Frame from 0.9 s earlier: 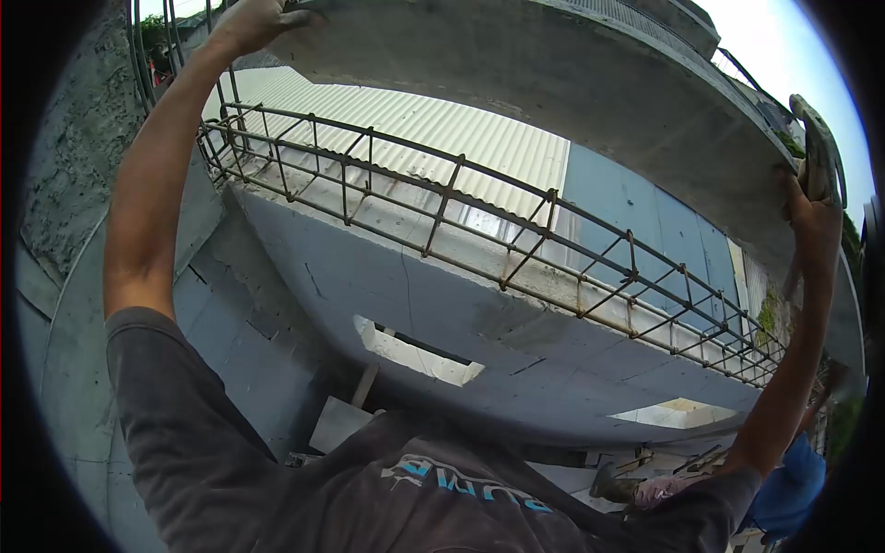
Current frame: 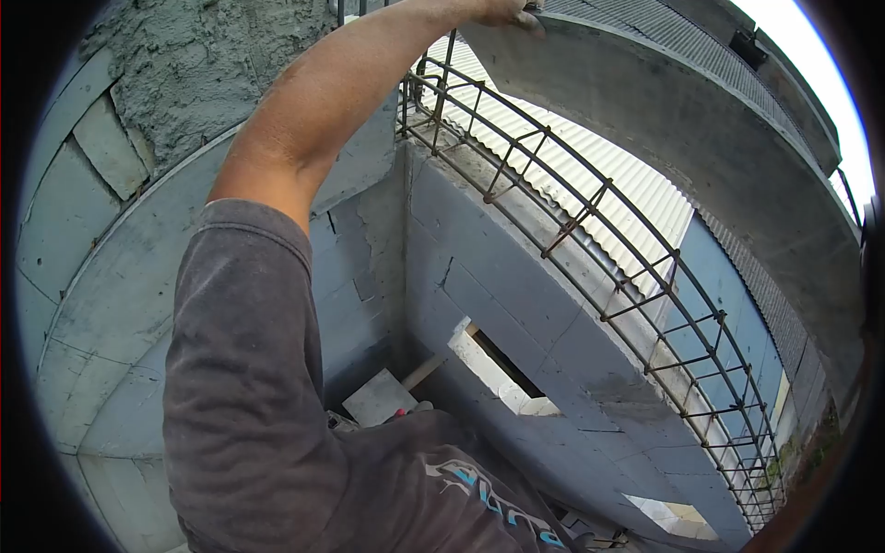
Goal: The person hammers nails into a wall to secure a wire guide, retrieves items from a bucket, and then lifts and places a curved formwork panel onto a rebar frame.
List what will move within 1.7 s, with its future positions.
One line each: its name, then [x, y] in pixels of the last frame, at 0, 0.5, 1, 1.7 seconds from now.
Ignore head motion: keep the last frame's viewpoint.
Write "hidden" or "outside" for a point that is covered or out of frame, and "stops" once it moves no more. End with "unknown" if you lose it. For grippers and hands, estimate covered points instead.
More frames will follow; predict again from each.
long grey formwork panel: [726, 152] hidden hidden [640, 161]

